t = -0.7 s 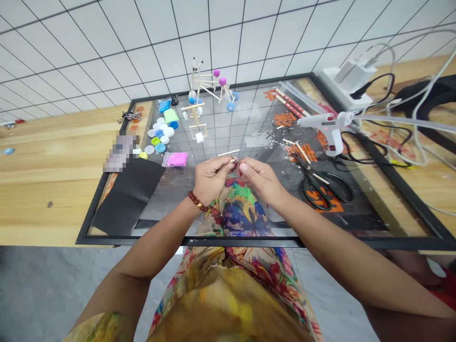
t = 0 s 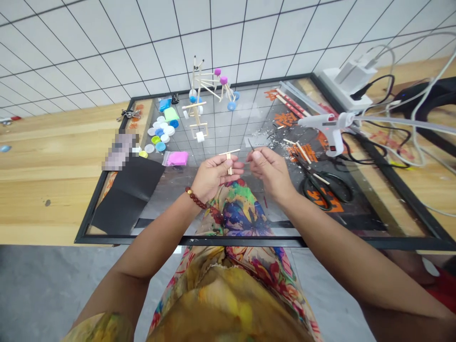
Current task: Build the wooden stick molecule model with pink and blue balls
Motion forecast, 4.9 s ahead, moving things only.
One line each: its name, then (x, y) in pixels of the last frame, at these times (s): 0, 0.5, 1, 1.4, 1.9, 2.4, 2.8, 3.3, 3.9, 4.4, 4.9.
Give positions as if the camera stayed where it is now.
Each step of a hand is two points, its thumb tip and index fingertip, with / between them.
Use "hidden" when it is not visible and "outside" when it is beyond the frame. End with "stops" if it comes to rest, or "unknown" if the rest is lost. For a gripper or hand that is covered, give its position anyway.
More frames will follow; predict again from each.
small wooden stick assembly: (229, 164) (231, 164) (229, 165) (231, 167) (237, 173) (239, 174) (233, 169) (235, 164) stops
blue-handled small cutters: (252, 151) (255, 164) (254, 165) (253, 168) (257, 159) (257, 159) (251, 170) (251, 163) (251, 168) (248, 167) (244, 165)
left hand: (237, 159)/(238, 160) (237, 161)/(237, 161) (235, 159)/(233, 161) (239, 161)/(237, 164) (250, 169)/(243, 171) (249, 169)/(246, 173) (242, 164)/(239, 166) (241, 164)/(241, 166) (236, 164)/(243, 167) (229, 165)/(240, 164) (229, 164)/(239, 161)
right hand: (250, 155)/(247, 162) (234, 178)/(245, 155) (231, 179)/(242, 156) (233, 177)/(243, 157) (238, 166)/(239, 163) (236, 175)/(236, 164) (232, 181)/(234, 156) (243, 164)/(242, 167) (241, 169)/(246, 172) (239, 170)/(248, 178) (240, 169)/(241, 175)

